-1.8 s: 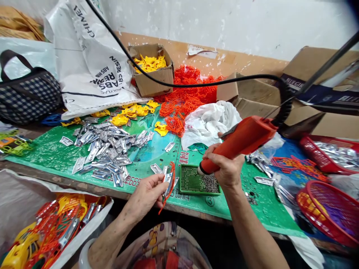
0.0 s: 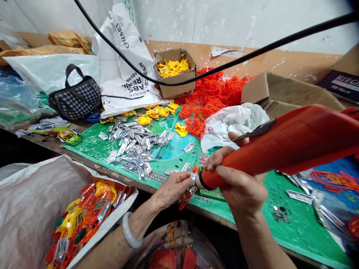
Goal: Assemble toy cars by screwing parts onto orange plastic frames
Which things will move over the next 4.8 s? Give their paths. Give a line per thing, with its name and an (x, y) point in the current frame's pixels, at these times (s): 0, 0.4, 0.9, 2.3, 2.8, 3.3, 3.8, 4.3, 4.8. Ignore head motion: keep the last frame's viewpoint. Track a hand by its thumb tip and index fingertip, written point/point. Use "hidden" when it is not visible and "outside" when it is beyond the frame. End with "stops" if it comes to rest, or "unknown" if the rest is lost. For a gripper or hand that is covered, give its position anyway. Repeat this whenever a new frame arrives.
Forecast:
red electric screwdriver: (280, 146) (285, 147) (280, 148) (274, 148) (272, 161) (321, 159) (274, 138) (331, 84) (331, 84)
orange toy car frame: (190, 188) (190, 188) (189, 190) hidden hidden (188, 196) (184, 202) (173, 193) (163, 170)
yellow plastic car hood: (181, 129) (181, 129) (181, 129) (181, 129) (181, 129) (181, 129) (181, 129) (181, 129) (178, 137)
right hand: (218, 167)/(226, 152) (220, 168)/(226, 163) (219, 167)/(231, 140) (194, 178)/(203, 177) (188, 184)/(199, 181) (206, 179)/(214, 179) (233, 154)/(262, 139) (188, 159)/(184, 156) (171, 131)/(173, 127)

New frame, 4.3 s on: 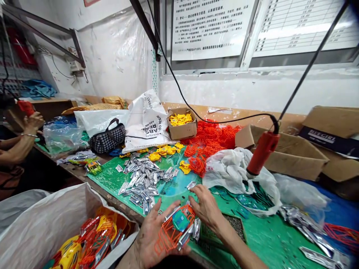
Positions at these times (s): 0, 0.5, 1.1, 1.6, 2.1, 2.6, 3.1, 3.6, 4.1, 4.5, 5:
orange toy car frame: (176, 227) (169, 202) (172, 212) (182, 203) (186, 207) (192, 208) (190, 207) (192, 212) (183, 245) (181, 248) (174, 257)
yellow plastic car hood: (184, 166) (182, 173) (179, 183) (187, 213) (192, 208) (207, 203) (209, 207) (206, 208) (192, 205) (194, 208) (193, 220)
left hand: (166, 200)/(181, 202) (150, 207)/(162, 191) (179, 200)/(177, 189) (185, 207)/(186, 190) (187, 211)/(190, 194) (192, 215)/(203, 200) (196, 224)/(211, 213) (193, 235)/(213, 214) (186, 206)/(191, 211) (188, 209)/(192, 217) (195, 231)/(195, 240)
right hand: (191, 195)/(188, 192) (178, 167)/(180, 164) (184, 182)/(178, 179) (187, 192)/(181, 189) (185, 219)/(185, 196) (203, 222)/(204, 198) (205, 232)/(206, 200) (199, 231)/(201, 199) (190, 211)/(185, 204) (188, 216)/(189, 208) (184, 234)/(192, 230)

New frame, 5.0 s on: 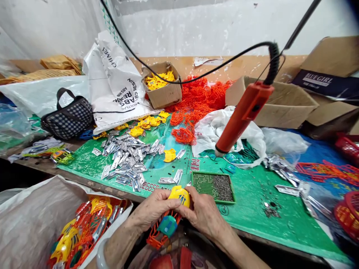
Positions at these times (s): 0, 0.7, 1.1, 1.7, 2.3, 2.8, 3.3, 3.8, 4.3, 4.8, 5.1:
red electric screwdriver: (243, 118) (269, 103) (233, 135) (234, 145) (232, 148) (245, 142) (243, 177) (232, 180) (228, 181) (230, 179) (232, 178)
orange toy car frame: (165, 226) (169, 235) (177, 229) (182, 236) (182, 237) (184, 255) (186, 263) stops
yellow plastic car hood: (179, 197) (180, 203) (179, 196) (186, 202) (186, 203) (185, 216) (187, 221) stops
left hand: (184, 202)/(184, 209) (182, 203)/(185, 202) (182, 199)/(184, 197) (189, 204)/(192, 206) (190, 204)/(193, 207) (189, 217)/(193, 221) (190, 221)/(194, 222) (190, 221)/(193, 222) (189, 221)/(193, 223) (188, 220)/(193, 220) (188, 220)/(193, 218)
right hand: (174, 204)/(182, 196) (255, 111)/(264, 102) (210, 147)/(215, 141) (210, 155)/(213, 151) (208, 158)/(212, 156) (217, 156)/(220, 149) (201, 192)/(204, 178) (192, 196)/(198, 193) (189, 200)/(195, 202) unknown

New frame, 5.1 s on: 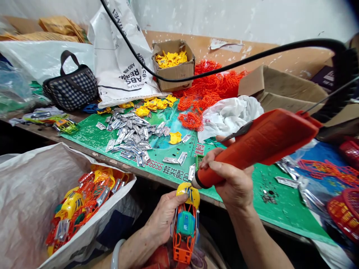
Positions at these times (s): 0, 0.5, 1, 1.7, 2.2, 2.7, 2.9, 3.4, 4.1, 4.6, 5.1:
red electric screwdriver: (256, 146) (257, 146) (242, 151) (281, 130) (252, 134) (249, 134) (248, 135) (293, 144) (272, 166) (263, 173) (291, 135)
orange toy car frame: (185, 228) (185, 228) (184, 226) (184, 214) (186, 221) (186, 222) (186, 222) stops
yellow plastic car hood: (188, 194) (188, 194) (186, 193) (186, 184) (187, 189) stops
left hand: (190, 194)/(194, 194) (190, 194)/(193, 198) (189, 194)/(191, 196) (190, 186)/(192, 189) (192, 190)/(192, 196) (192, 192)/(194, 198) (191, 191)/(193, 196) (192, 191)/(193, 195) (193, 191)/(193, 193) (192, 191)/(191, 192) (190, 189)/(191, 195)
right hand: (211, 163)/(215, 157) (208, 164)/(214, 157) (196, 168)/(201, 170) (229, 142)/(232, 144) (220, 141)/(223, 142) (218, 142)/(222, 143) (218, 143)/(221, 143) (227, 163)/(234, 158) (209, 181)/(214, 169) (204, 186)/(211, 167) (235, 147)/(241, 147)

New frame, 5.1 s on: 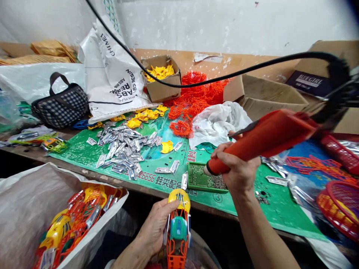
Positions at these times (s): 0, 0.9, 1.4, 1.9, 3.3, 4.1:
red electric screwdriver: (263, 140) (231, 140) (231, 141) (255, 135) (228, 159) (240, 155)
left hand: (182, 200)/(185, 205) (184, 202)/(186, 207) (182, 202)/(184, 205) (179, 200)/(182, 202) (178, 198)/(179, 204) (182, 201)/(172, 191)
right hand: (217, 153)/(223, 153) (206, 149)/(208, 150) (205, 150)/(208, 151) (216, 148)/(220, 148) (186, 181)/(190, 177) (192, 177)/(197, 169)

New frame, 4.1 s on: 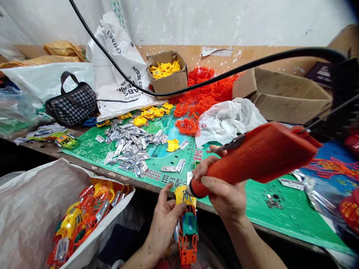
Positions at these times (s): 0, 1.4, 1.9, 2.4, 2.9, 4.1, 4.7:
left hand: (189, 200)/(178, 190) (192, 199)/(188, 201) (192, 199)/(188, 200) (189, 199)/(188, 198) (189, 198)/(189, 198) (192, 199)/(187, 200) (192, 199)/(186, 201)
right hand: (200, 178)/(206, 169) (201, 184)/(206, 172) (201, 183)/(204, 174) (201, 180)/(209, 166) (200, 183)/(203, 178) (200, 184)/(202, 180) (199, 185)/(202, 181)

